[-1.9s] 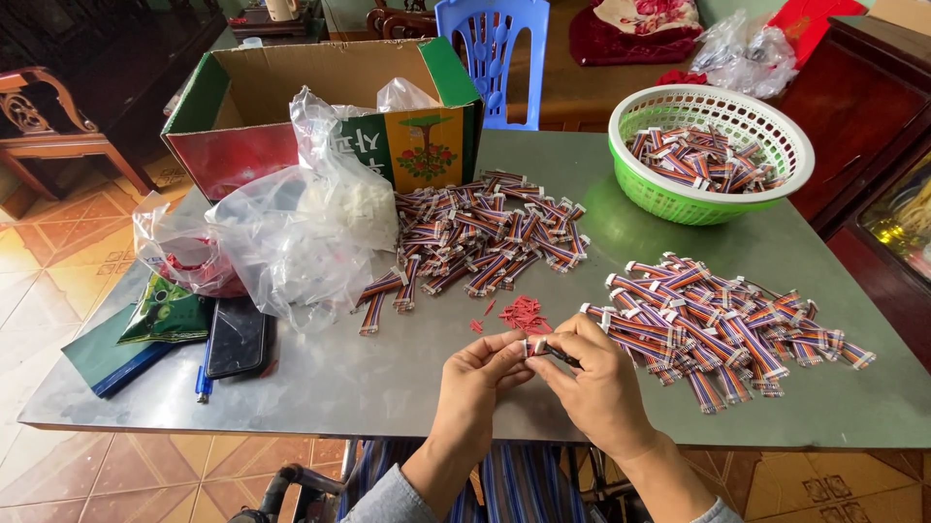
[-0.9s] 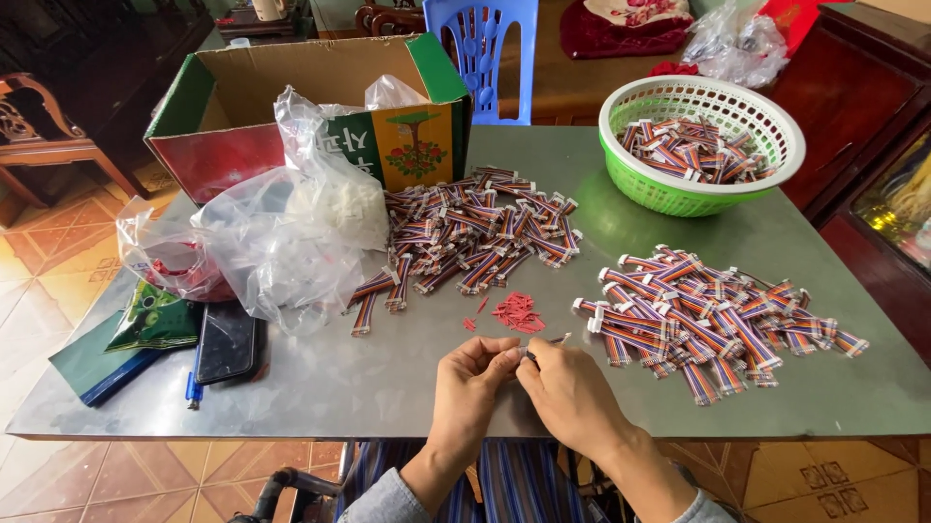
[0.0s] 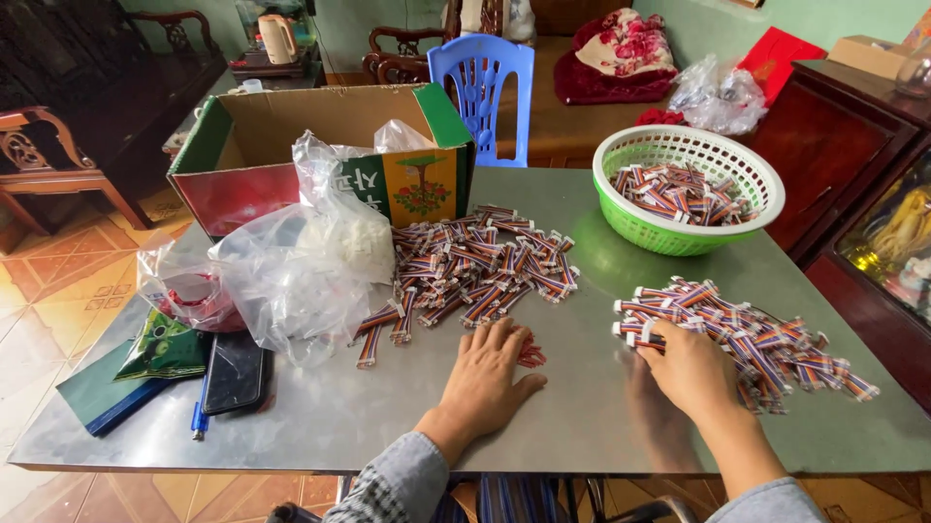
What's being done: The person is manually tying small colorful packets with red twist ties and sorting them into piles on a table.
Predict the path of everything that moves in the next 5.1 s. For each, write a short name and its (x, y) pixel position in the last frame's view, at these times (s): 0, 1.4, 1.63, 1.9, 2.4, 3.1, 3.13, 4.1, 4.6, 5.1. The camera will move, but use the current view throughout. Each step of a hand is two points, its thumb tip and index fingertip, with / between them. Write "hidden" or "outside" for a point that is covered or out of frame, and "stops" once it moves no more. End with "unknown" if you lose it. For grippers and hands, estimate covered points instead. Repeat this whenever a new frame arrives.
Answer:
small black tool with white tip: (647, 341) (566, 360) (573, 351) (569, 357) (592, 358) (595, 358) (598, 355) (582, 385) (557, 397) (558, 382)
striped ribbon cable with white ends: hidden (481, 338) (493, 334) (496, 332) (496, 294) (519, 340) (519, 342) (549, 364) (534, 383) (534, 382)
left hand: (547, 379)/(526, 329) (447, 350)/(453, 337) (497, 346)/(501, 332) (500, 342)/(501, 328) (484, 302)/(499, 290) (488, 360)/(486, 353) (489, 360)/(486, 353) (513, 376)/(513, 365) (526, 380)/(529, 370) (525, 382)/(527, 377)
right hand: (644, 350)/(657, 348) (553, 375)/(550, 363) (555, 361)/(554, 357) (553, 372)/(555, 364) (574, 360)/(575, 369) (569, 377)/(578, 375) (570, 376)/(579, 373) (552, 393)/(540, 381) (545, 397)/(534, 374) (545, 392)/(545, 398)

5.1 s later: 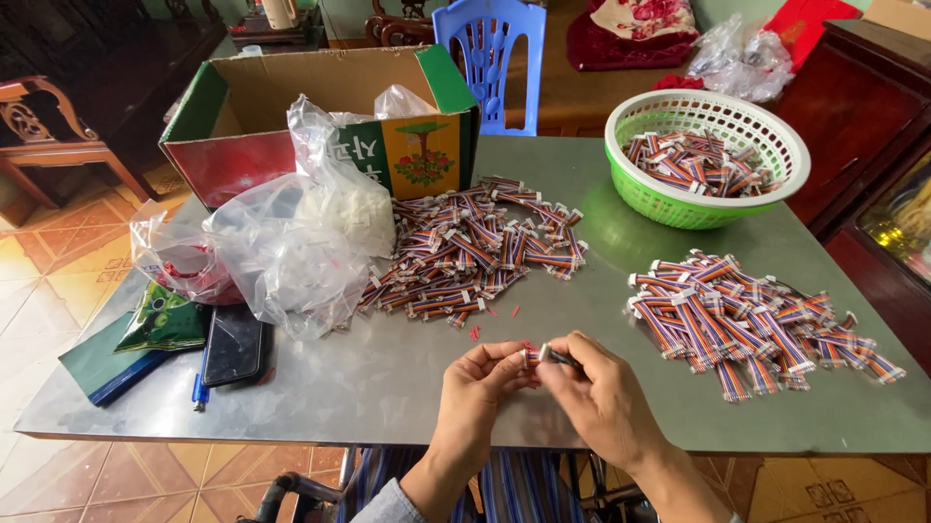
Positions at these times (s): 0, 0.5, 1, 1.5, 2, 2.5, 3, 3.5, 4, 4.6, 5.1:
small black tool with white tip: (559, 356) (548, 366) (556, 362) (602, 338) (572, 339) (585, 337) (585, 349) (566, 362) (562, 360) (547, 366) (620, 323)
striped ribbon cable with white ends: (534, 356) (555, 356) (551, 362) hidden hidden hidden hidden hidden hidden hidden hidden
striped ribbon cable with white ends: hidden hidden hidden hidden (466, 258) (493, 299) (541, 341) (540, 354) (537, 355) (553, 355) (634, 317)
left hand: (525, 355)/(528, 351) (534, 360)/(535, 358) (532, 359)/(534, 353) (482, 310)/(471, 295) (466, 262)/(457, 271) (463, 280)/(473, 274) (514, 343)/(517, 330) (527, 353)/(531, 346) (522, 351)/(525, 345) (532, 361)/(531, 358) (471, 303)/(460, 286)
right hand: (545, 366)/(545, 372) (547, 371)/(564, 390) (536, 383)/(553, 357) (581, 358)/(587, 345) (565, 348)/(573, 348) (580, 343)/(566, 335) (554, 354)/(542, 345) (535, 365)/(536, 347) (549, 361)/(573, 384) (545, 370)/(566, 389) (601, 340)/(606, 316)

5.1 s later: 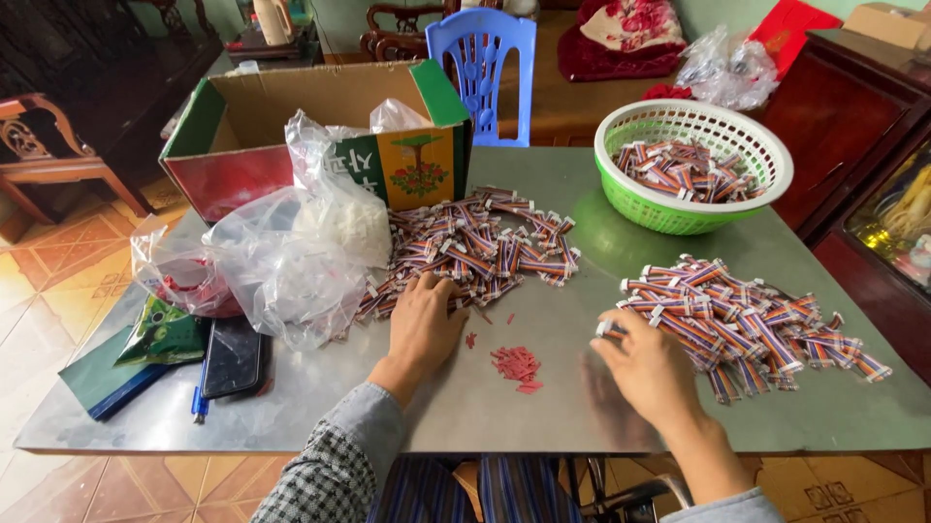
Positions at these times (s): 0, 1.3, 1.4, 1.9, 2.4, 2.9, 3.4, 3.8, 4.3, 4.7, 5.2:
small black tool with white tip: (612, 331) (565, 370) (560, 377) (553, 377) (551, 372) (534, 370) (611, 328) (560, 356) (563, 351) (551, 366) (569, 363)
striped ribbon cable with white ends: hidden (531, 357) (536, 358) (524, 366) (536, 367) (550, 363) (630, 324) (625, 337) stops
striped ribbon cable with white ends: hidden hidden hidden hidden hidden hidden hidden hidden (445, 243) (484, 306) (533, 355)
left hand: (467, 314)/(455, 297) (514, 356)/(520, 342) (519, 360)/(526, 348) (519, 365)/(524, 357) (521, 363)/(524, 356) (527, 368)/(526, 367) (476, 311)/(471, 282) (460, 317)/(454, 306) (432, 272)/(438, 266) (448, 302)/(450, 288) (513, 355)/(515, 344)
right hand: (595, 348)/(598, 324) (546, 369)/(537, 349) (557, 375)/(544, 344) (523, 378)/(520, 356) (544, 373)/(562, 393) (537, 380)/(550, 393) (601, 341)/(611, 327) (544, 368)/(545, 358) (543, 368)/(547, 360) (535, 374)/(543, 347) (542, 368)/(531, 356)

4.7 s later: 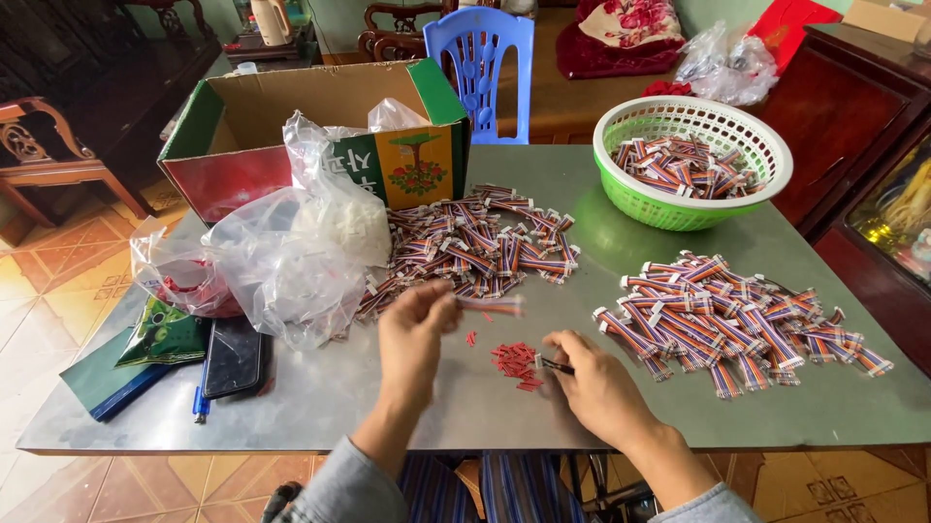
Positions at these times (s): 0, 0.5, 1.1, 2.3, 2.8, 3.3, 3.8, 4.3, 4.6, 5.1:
small black tool with white tip: (554, 365) (573, 362) (554, 376) (546, 357) (608, 337) (563, 373) (586, 348) (573, 359) (560, 372) (566, 365)
striped ribbon cable with white ends: (487, 305) (536, 353) (528, 361) (546, 353) (621, 325) (601, 355) stops
striped ribbon cable with white ends: hidden hidden hidden hidden hidden (452, 263) (510, 321) (534, 349) (540, 354) (539, 362)
left hand: (450, 300)/(453, 287) (516, 353)/(519, 342) (526, 358)/(531, 352) (525, 355)/(527, 352) (441, 261)/(469, 247) (442, 266)/(453, 263) (481, 328)/(478, 324) (513, 351)/(518, 340) (522, 355)/(526, 347) (526, 360)/(529, 356)
right hand: (539, 372)/(546, 345) (545, 367)/(535, 355) (533, 375)/(521, 343) (536, 370)/(551, 369) (597, 346)/(606, 340) (548, 383)/(547, 380) (572, 355)/(562, 358) (548, 360)/(536, 349) (546, 372)/(538, 340) (533, 381)/(531, 355)

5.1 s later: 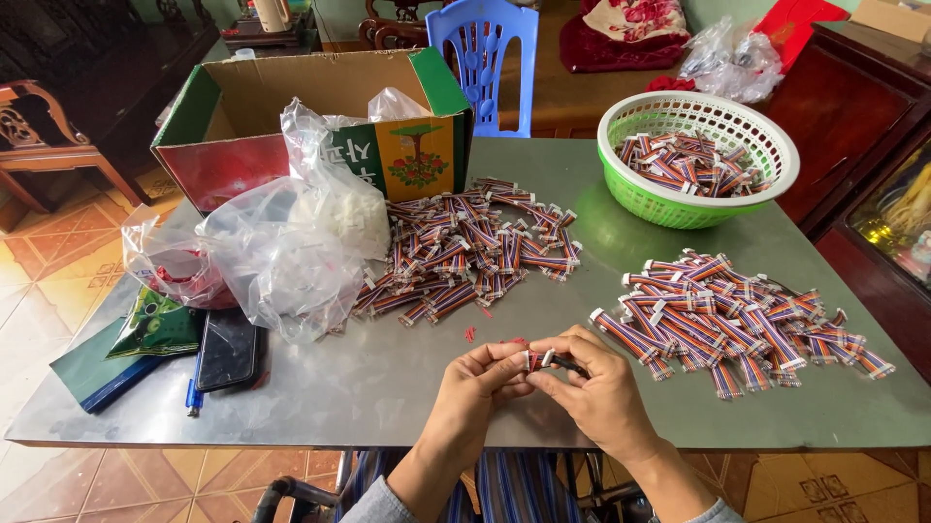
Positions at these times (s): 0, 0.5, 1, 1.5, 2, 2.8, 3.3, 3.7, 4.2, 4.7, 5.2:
small black tool with white tip: (564, 362) (435, 345) (297, 348) (569, 367) (561, 357) (579, 356) (557, 369) (558, 362) (542, 368) (566, 363) (610, 339)
striped ribbon cable with white ends: (537, 359) (543, 355) (531, 347) (472, 303) (482, 313) (531, 352) (531, 357) (535, 356) (551, 358) (570, 357) hidden
left hand: (523, 356)/(526, 352) (506, 348)/(509, 348) (495, 347)/(493, 337) (437, 321)/(437, 310) (444, 325)/(446, 315) (510, 349)/(511, 343) (523, 357)/(525, 348) (522, 352)/(523, 346) (530, 363)/(530, 359) (533, 353)/(543, 351) (460, 277)/(467, 247)
right hand: (530, 378)/(529, 351) (428, 354)/(426, 338) (296, 354)/(296, 346) (549, 382)/(551, 375) (557, 367)/(552, 361) (551, 360)/(541, 342) (529, 372)/(528, 343) (547, 364)/(565, 386) (544, 372)/(559, 391) (556, 370)/(555, 372) (598, 348)/(609, 351)

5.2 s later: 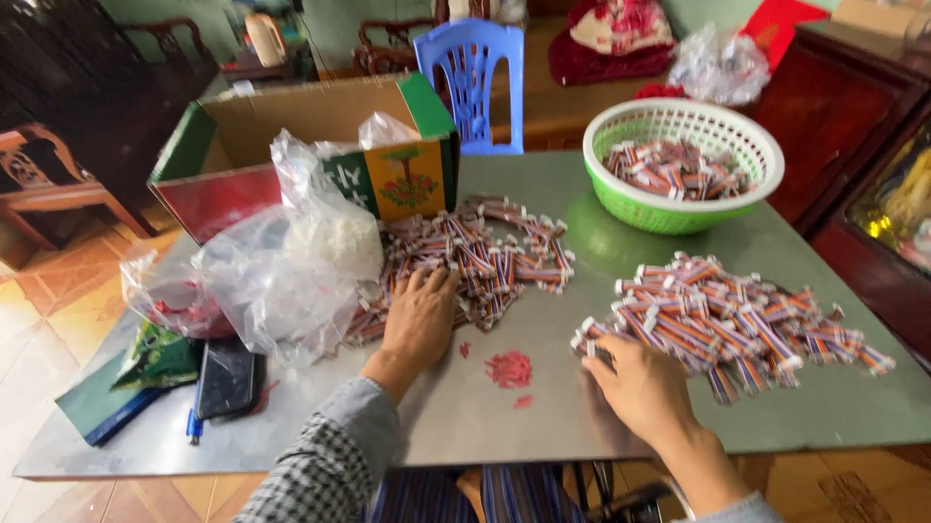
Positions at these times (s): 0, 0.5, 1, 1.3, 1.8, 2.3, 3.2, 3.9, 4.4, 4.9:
small black tool with white tip: (601, 352) (546, 389) (568, 373) (548, 388) (556, 371) (541, 385) (535, 386) (546, 377) (553, 371) (582, 346)
striped ribbon cable with white ends: hidden hidden (471, 300) (484, 327) (520, 348) (520, 375) (537, 377) (596, 367) hidden hidden
striped ribbon cable with white ends: hidden hidden hidden hidden hidden hidden hidden hidden (451, 324) (460, 291)
left hand: (452, 298)/(457, 267) (454, 294)/(455, 290) (439, 299)/(436, 288) (451, 344)/(453, 331) (486, 365)/(484, 356) (506, 375)/(510, 366) (518, 383)/(517, 378) (451, 349)/(458, 339) (449, 342)/(451, 326) (461, 302)/(464, 295)
right hand: (589, 361)/(601, 364) (530, 404)/(531, 399) (550, 384)/(552, 376) (544, 397)/(543, 391) (537, 375)/(523, 362) (514, 391)/(514, 364) (533, 388)/(555, 408) (607, 357)/(614, 341) (550, 381)/(553, 378) (562, 357)/(556, 347)

